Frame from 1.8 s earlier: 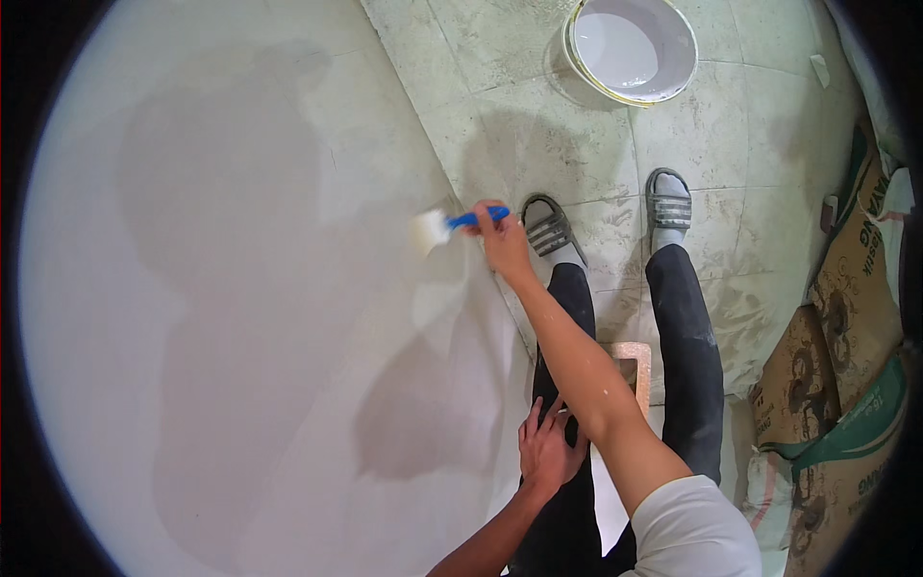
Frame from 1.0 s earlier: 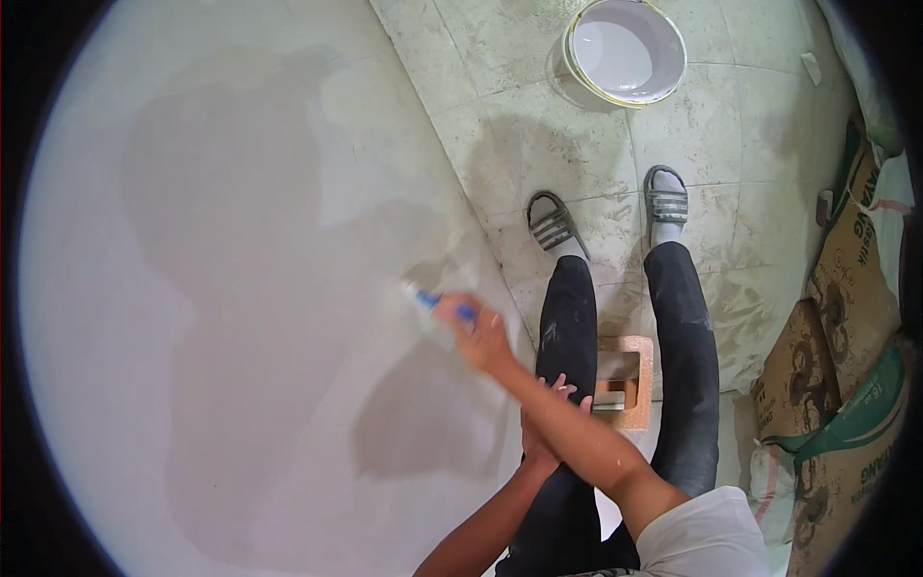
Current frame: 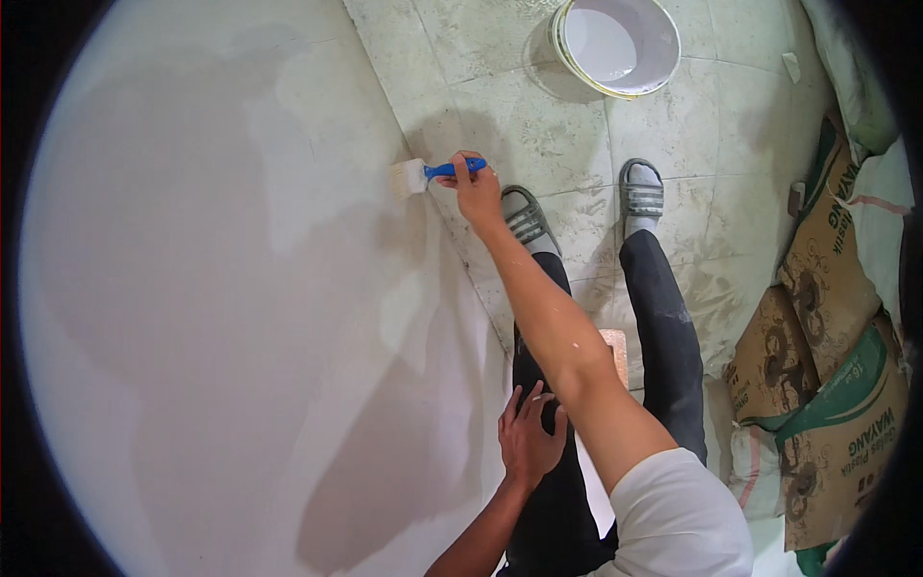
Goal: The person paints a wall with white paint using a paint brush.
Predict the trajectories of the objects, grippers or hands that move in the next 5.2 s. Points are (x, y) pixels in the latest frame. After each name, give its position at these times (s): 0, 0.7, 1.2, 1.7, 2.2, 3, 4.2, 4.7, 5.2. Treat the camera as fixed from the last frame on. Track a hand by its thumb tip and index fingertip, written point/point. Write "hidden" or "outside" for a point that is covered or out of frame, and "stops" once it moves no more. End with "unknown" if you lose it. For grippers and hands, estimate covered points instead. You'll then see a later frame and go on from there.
paint brush with blue handle: (433, 172) (377, 173) (380, 154) (412, 139) (362, 162) (589, 49) (359, 187) (331, 192) (386, 152)
left hand: (562, 410)/(552, 397) (552, 416)/(532, 390) (556, 411)/(537, 388) (575, 404)/(560, 387) (561, 408)/(542, 385) (560, 402)/(548, 391) (557, 406)/(543, 389) (551, 414)/(534, 389) (547, 410)/(532, 390)
right hand: (456, 156)/(450, 162) (392, 168)/(392, 171) (409, 139)/(402, 143) (425, 129)/(423, 133) (382, 151)/(383, 160) (601, 50)/(596, 48) (382, 185)/(384, 186) (344, 185)/(344, 186) (403, 135)/(396, 142)

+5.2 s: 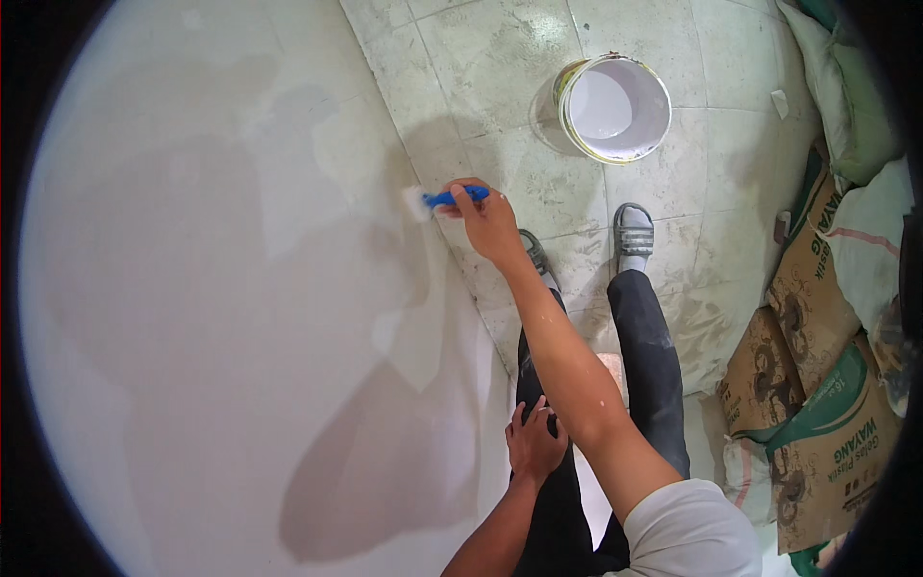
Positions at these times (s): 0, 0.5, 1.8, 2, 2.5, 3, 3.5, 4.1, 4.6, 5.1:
paint brush with blue handle: (436, 201) (472, 166) (414, 224) (421, 188) (410, 167) (465, 157) (425, 160) (400, 153) (374, 182) (399, 203)
left hand: (563, 426)/(551, 408) (579, 422)/(572, 411) (568, 423)/(561, 407) (562, 428)/(553, 409) (574, 426)/(564, 409) (577, 425)/(568, 411) (576, 422)/(569, 411) (567, 422)/(560, 411) stops
right hand: (451, 186)/(444, 191) (488, 160)/(481, 162) (428, 212)/(424, 216) (440, 172)/(430, 179) (416, 150)/(418, 160) (477, 142)/(477, 149) (447, 145)/(442, 150) (420, 140)/(409, 143) (403, 152)/(397, 163) (418, 173)/(409, 184)

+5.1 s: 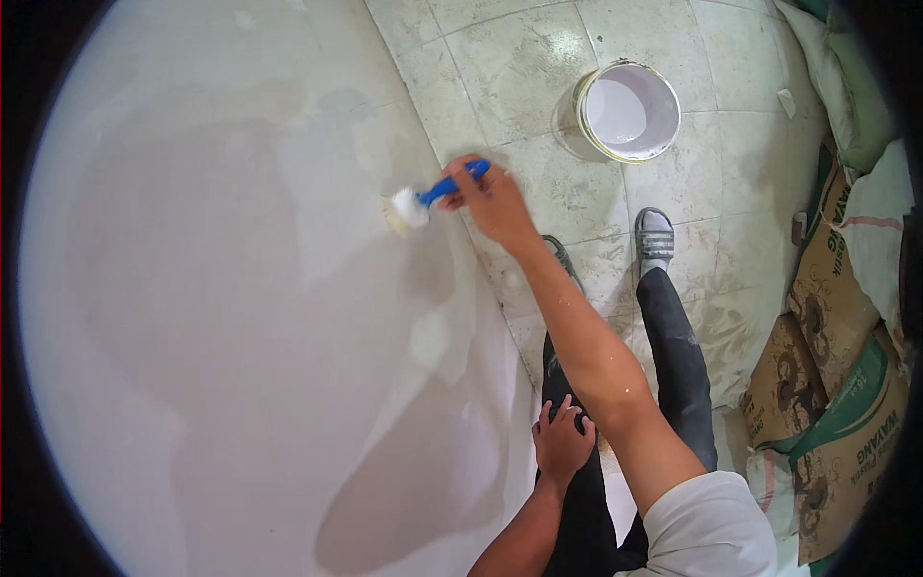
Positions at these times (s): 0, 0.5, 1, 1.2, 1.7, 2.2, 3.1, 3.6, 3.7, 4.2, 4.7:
paint brush with blue handle: (430, 196) (448, 183) (482, 204) (400, 173) (475, 232) (660, 148) (623, 119) (652, 148) (655, 152) (657, 163) (601, 228)
left hand: (584, 422)/(576, 412) (588, 421)/(580, 409) (603, 427)/(593, 404) (591, 432)/(582, 409) (592, 423)/(586, 410) (587, 420)/(577, 410) (596, 420)/(585, 410) (591, 421)/(583, 410) (591, 421)/(583, 411) (591, 418)/(582, 408) (606, 409)/(595, 402)
right hand: (447, 169)/(439, 181) (473, 170)/(463, 178) (493, 191)/(488, 198) (428, 145)/(418, 159) (474, 220)/(478, 221) (690, 161)/(676, 155) (636, 118)/(631, 119) (678, 157)/(668, 151) (686, 162)/(674, 157) (692, 180)/(678, 173) (619, 265)/(611, 238)

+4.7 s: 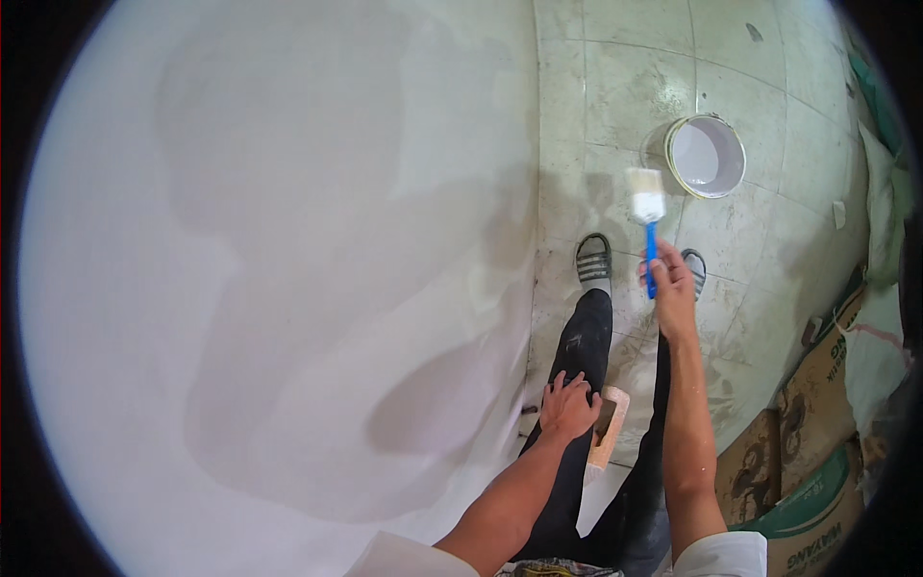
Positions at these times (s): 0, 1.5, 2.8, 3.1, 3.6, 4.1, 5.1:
paint brush with blue handle: (650, 228) (529, 291) (535, 239) (522, 260) (526, 238) (462, 317) (467, 307)
left hand: (594, 397)/(586, 389) (622, 447)/(612, 421) (629, 448)/(624, 422) (625, 443)/(619, 422) (633, 446)/(629, 423) (625, 445)/(619, 423) (623, 440)/(620, 422)
right hand: (655, 262)/(655, 240) (542, 307)/(542, 295) (527, 273)/(524, 263) (529, 275)/(522, 266) (530, 267)/(526, 256) (481, 330)/(473, 319) (482, 322)/(485, 325)

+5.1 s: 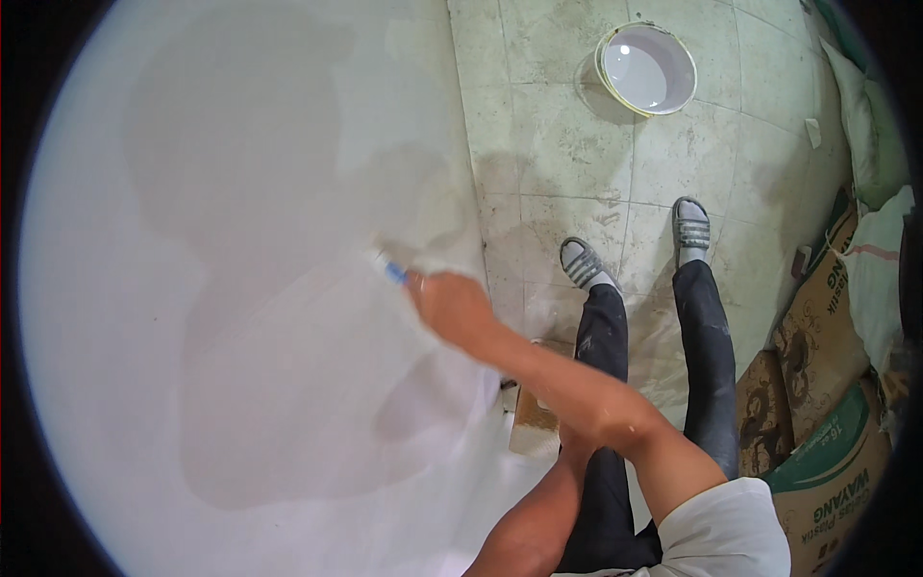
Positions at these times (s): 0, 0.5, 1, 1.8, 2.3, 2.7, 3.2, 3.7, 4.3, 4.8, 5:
paint brush with blue handle: (395, 271) (471, 204) (476, 197) (657, 100) (665, 78) (653, 82) (678, 111) (613, 144) (492, 187) (500, 173) (467, 172)
left hand: (610, 406)/(604, 385) (622, 414)/(612, 387) (624, 410)/(613, 388) (624, 402)/(619, 400) (629, 405)/(623, 399) (630, 406)/(623, 399) (627, 404)/(619, 398) (621, 406)/(613, 399) (613, 414)/(605, 402) stops
right hand: (412, 286)/(420, 290) (479, 212)/(485, 217) (474, 213)/(478, 210) (670, 104)/(676, 109) (674, 81)/(681, 88) (660, 85)/(668, 95) (693, 128)/(692, 123) (627, 168)/(630, 157) (505, 199)/(505, 193) (512, 183)/(512, 177) (480, 183)/(478, 177)

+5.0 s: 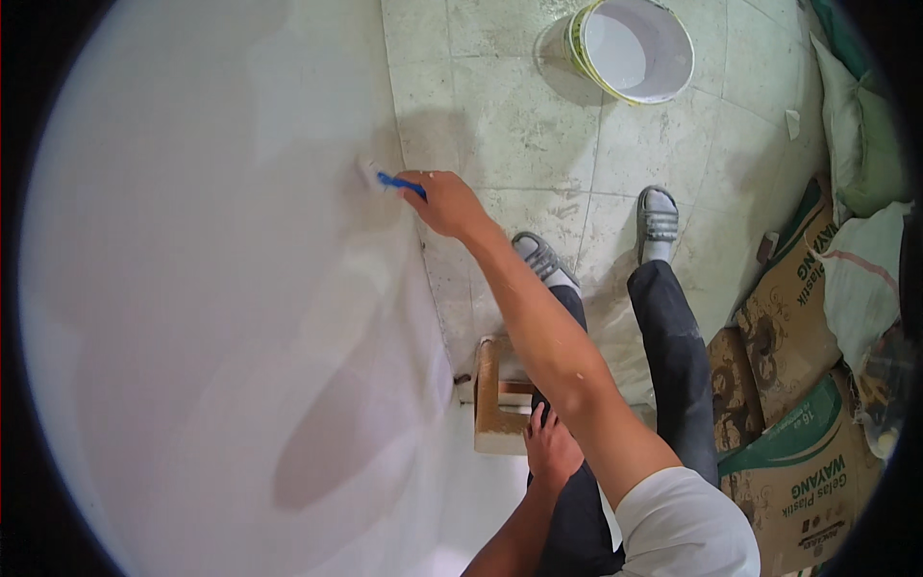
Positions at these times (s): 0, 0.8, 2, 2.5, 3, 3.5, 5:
paint brush with blue handle: (387, 179) (356, 226) (384, 212) (372, 231) (404, 191) (401, 133) (375, 274)
right hand: (403, 192)/(401, 182) (384, 234)/(379, 216) (415, 223)/(406, 211) (401, 243)/(396, 224) (424, 203)/(428, 208) (418, 151)/(420, 140) (403, 277)/(396, 267)

